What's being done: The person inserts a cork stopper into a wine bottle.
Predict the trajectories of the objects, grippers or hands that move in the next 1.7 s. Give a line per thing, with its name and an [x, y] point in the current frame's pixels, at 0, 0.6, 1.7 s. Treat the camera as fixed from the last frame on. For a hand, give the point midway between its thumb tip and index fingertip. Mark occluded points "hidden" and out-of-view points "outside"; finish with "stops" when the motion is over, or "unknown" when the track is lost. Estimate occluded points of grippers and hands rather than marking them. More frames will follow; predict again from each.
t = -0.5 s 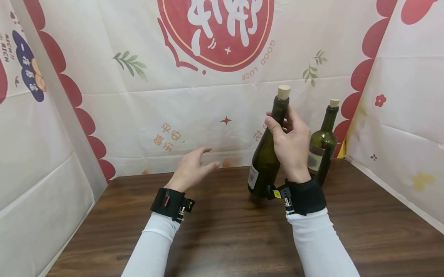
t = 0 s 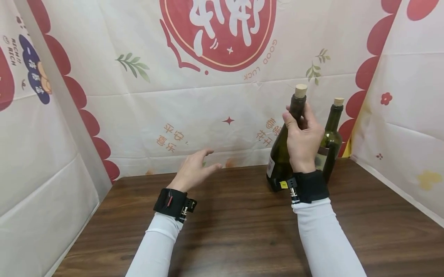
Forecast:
right hand: [295, 104] [304, 104] unknown

